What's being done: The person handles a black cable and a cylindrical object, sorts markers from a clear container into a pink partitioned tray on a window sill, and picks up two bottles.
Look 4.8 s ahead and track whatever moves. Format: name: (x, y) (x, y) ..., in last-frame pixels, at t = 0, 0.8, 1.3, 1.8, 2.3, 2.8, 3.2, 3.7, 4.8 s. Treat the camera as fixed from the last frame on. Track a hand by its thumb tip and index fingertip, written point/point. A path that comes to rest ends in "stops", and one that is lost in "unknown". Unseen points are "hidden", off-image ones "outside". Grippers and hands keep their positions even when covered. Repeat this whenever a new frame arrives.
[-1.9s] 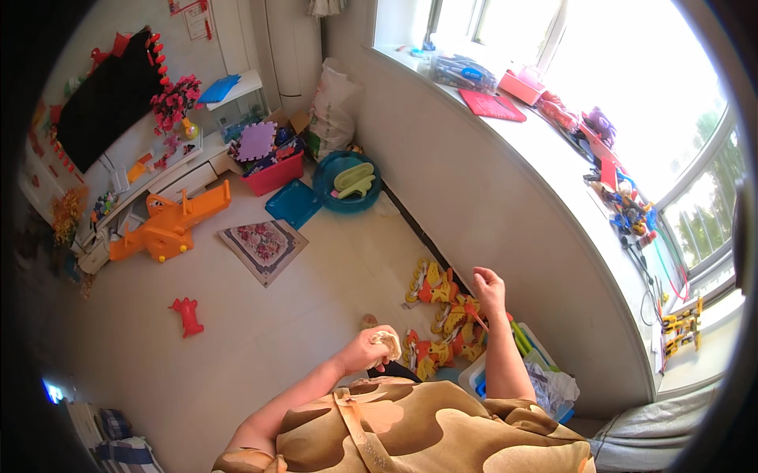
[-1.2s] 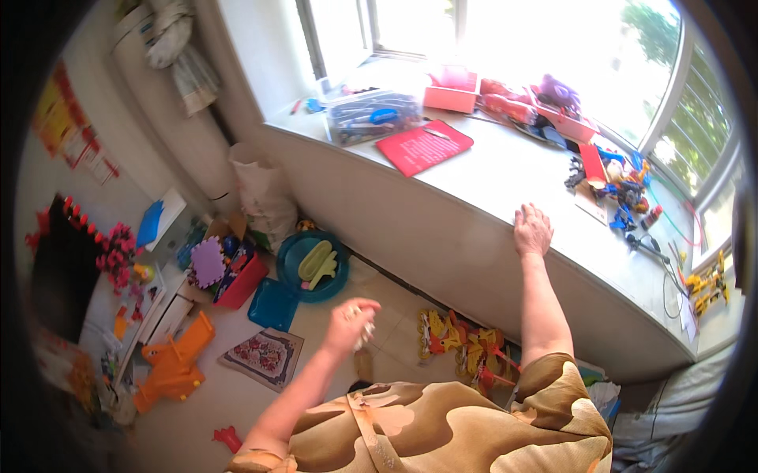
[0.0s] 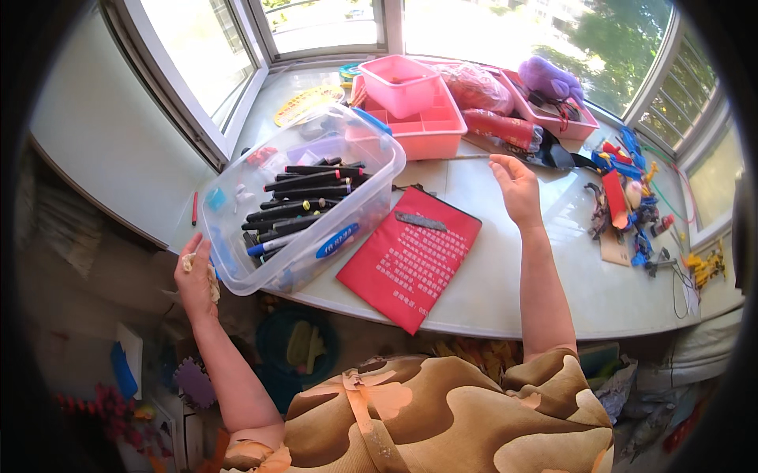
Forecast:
crumpled beige cloth: (204, 274) (190, 260) (181, 233) (183, 233) hidden hidden hidden hidden (273, 190)
clear plastic box of markers: (302, 201) (297, 202) (296, 200) (296, 201) (291, 198) (291, 200) (292, 198) (293, 199) (429, 196)
red zip pouch with white text: (410, 258) (410, 258) (410, 258) (410, 258) (409, 260) (532, 245) (573, 289) (566, 281) (566, 281)
bunch of pencils and brushes: (471, 157) (465, 154) (484, 160) (498, 171) (447, 214) (572, 225) (609, 250) (467, 160) (570, 161)
gray utility knife: (420, 221) (420, 221) (420, 221) (420, 221) (424, 229) (555, 226) (591, 257) (584, 228) hidden
left hand: (204, 240)/(199, 233) (203, 245)/(195, 234) (200, 225)/(190, 206) (196, 222)/(200, 214) (194, 218)/(200, 209) (193, 217)/(199, 210) (193, 216)/(200, 211) (193, 222)/(202, 216) (292, 180)/(297, 170)
right hand: (494, 165)/(493, 158) (473, 163)/(480, 149) (503, 175)/(504, 173) (516, 194)/(517, 192) (463, 234)/(473, 232) (581, 251)/(587, 251) (617, 272)/(620, 273) (467, 171)/(452, 175) (564, 171)/(543, 171)

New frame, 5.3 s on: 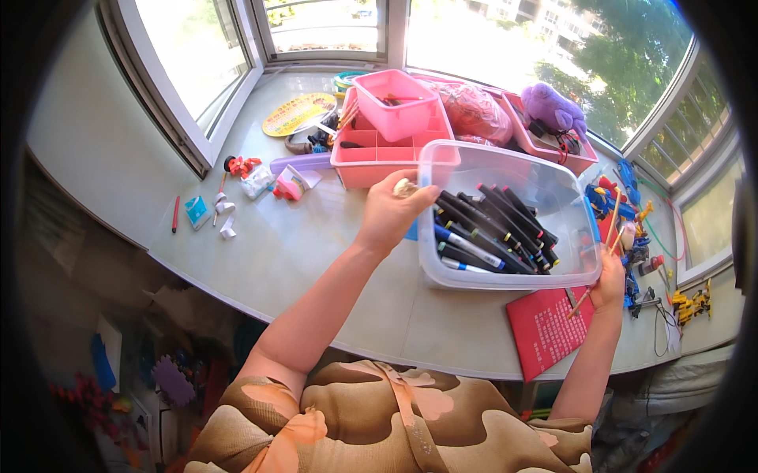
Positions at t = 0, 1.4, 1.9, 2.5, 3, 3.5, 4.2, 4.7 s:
crumpled beige cloth: (404, 188) (219, 200) (232, 199) (226, 195) (246, 194) (258, 200) (266, 204) (284, 221)
clear plastic box of markers: (507, 220) (470, 204) stops
bunch of pencils and brushes: (609, 242) (342, 133) (290, 170) (264, 158) (319, 170) (392, 102) (331, 267) (334, 236)
orange patterned pencil: (221, 189) (221, 189) (229, 189) (230, 171) hidden hidden hidden hidden
small pink bin of markers: (394, 103) (394, 103) (394, 103) (394, 103) (394, 103) (394, 100) (317, 222) (341, 243)
left hand: (436, 191)/(431, 178) (218, 198)/(218, 192) (235, 201)/(227, 196) (228, 194)/(223, 188) (255, 184)/(248, 176) (269, 203)/(267, 185) (279, 199)/(285, 195) (299, 221)/(301, 217)
right hand: (603, 243)/(591, 240) (324, 133)/(327, 134) (276, 171)/(280, 172) (259, 169)/(262, 165) (320, 170)/(318, 173) (400, 116)/(409, 114) (342, 265)/(342, 260) (355, 241)/(357, 235)

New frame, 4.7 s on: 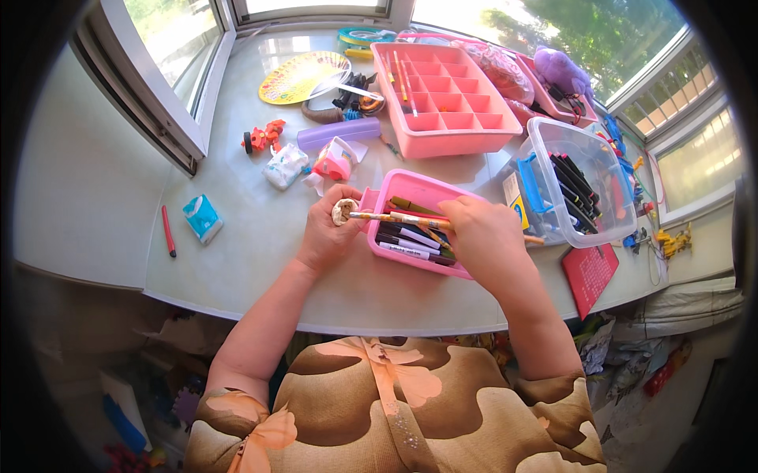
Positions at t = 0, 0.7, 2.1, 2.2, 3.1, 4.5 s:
crumpled beige cloth: (343, 212) (341, 220) (343, 219) (345, 219) (342, 214) (307, 196)
bunch of pencils and brushes: (426, 221) (407, 221) (445, 91) (438, 88) (405, 78) (336, 123)
small pink bin of markers: (424, 227) (422, 234) (424, 232) (425, 233) (423, 234) (375, 261)
pink partitioned tray: (444, 98) (444, 98) (444, 98) (444, 98) (444, 98) (410, 122)
left hand: (367, 209)/(364, 203) (357, 215)/(356, 212) (361, 217)/(359, 214) (363, 217)/(361, 214) (360, 214)/(358, 211) (319, 180)/(321, 182)
right hand: (457, 225)/(455, 217) (440, 240)/(441, 232) (427, 82)/(430, 85) (418, 76)/(423, 80) (414, 87)/(417, 86) (390, 212)/(383, 210)

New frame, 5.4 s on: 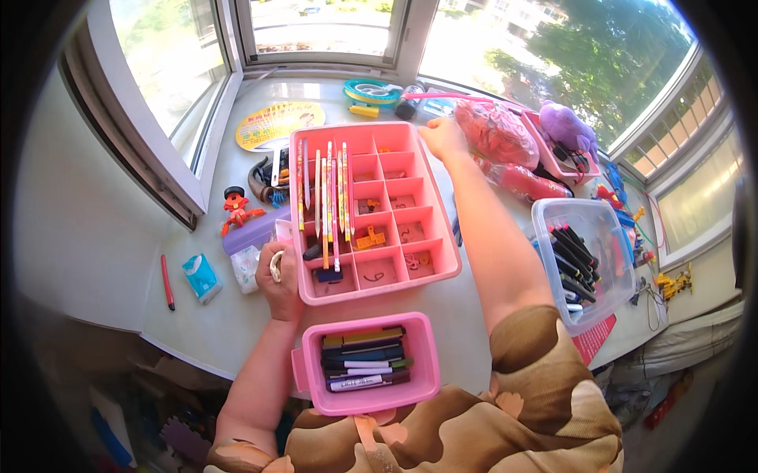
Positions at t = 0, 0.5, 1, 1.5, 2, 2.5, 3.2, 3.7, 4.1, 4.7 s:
glass bottle with white label: (409, 103) (409, 105) (408, 111) (411, 133) (437, 121) (474, 115) (336, 195) (298, 194) (298, 191) (281, 198)
red-labelled plastic bottle: (528, 183) (528, 183) (528, 183) (528, 183) (528, 183) (528, 183) (528, 183) (527, 184) (527, 184) (486, 115)
left hand: (287, 248)/(291, 254) (290, 258)/(291, 261) (294, 256)/(295, 258) (291, 255)/(292, 258) (293, 251)/(295, 255) (282, 250)/(286, 252) (366, 248)/(354, 204) (334, 234)/(321, 210) (339, 233)/(323, 208) (320, 234)/(306, 208)
right hand: (421, 127)/(428, 127) (406, 95)/(422, 103) (404, 123)/(420, 128) (414, 138)/(412, 146) (458, 151)/(439, 142) (480, 165)/(456, 136) (356, 248)/(351, 195) (484, 169)/(491, 165) (487, 167)/(490, 166) (485, 90)/(503, 65)

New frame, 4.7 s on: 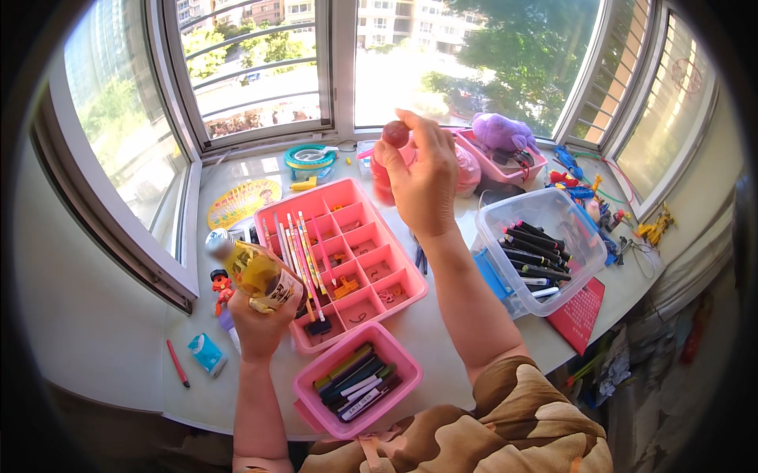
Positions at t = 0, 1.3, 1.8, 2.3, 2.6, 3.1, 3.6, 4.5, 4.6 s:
crumpled beige cloth: hidden (389, 452) outside hidden hidden hidden hidden hidden hidden
glass bottle with white label: (257, 271) (431, 423) outside hidden hidden hidden hidden hidden hidden
red-labelled plastic bottle: (390, 166) (610, 447) hidden hidden hidden hidden hidden hidden hidden
left hand: (297, 293)/(280, 275) (445, 454)/(425, 401) outside unknown
right hand: (394, 139)/(401, 114) (430, 426)/(401, 354) outside unknown

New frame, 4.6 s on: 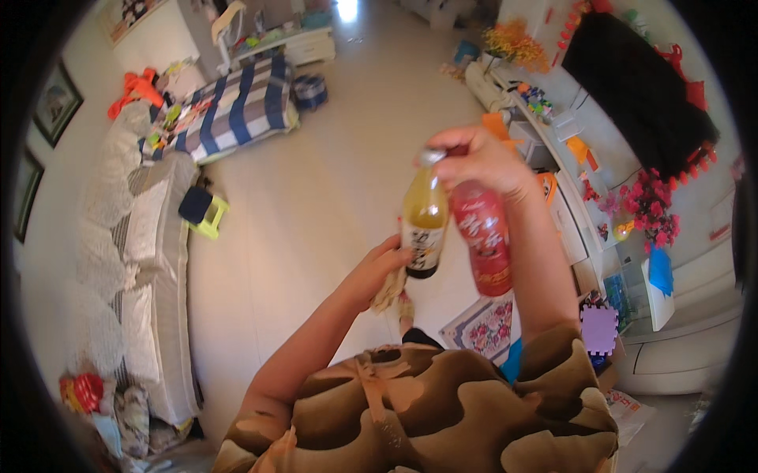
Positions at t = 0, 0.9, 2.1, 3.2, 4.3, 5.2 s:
crumpled beige cloth: (388, 287) (358, 104) (402, 39) (461, 33) (465, 54) (467, 60)
glass bottle with white label: (425, 218) (376, 91) (433, 36) (504, 54) hidden hidden
red-labelled plastic bottle: (483, 236) (404, 94) (434, 45) (492, 58) (524, 83) (530, 92)
left hand: (409, 251)/(420, 239) (372, 109)/(376, 95) (410, 38)/(414, 39) (469, 34)/(470, 36) (471, 56)/(470, 57) (473, 62)/(472, 64)
right hand: (434, 172)/(421, 156) (376, 77)/(376, 70) (438, 33)/(442, 34) (509, 52)/(513, 55) (536, 78)/(540, 79) (538, 83)/(541, 85)

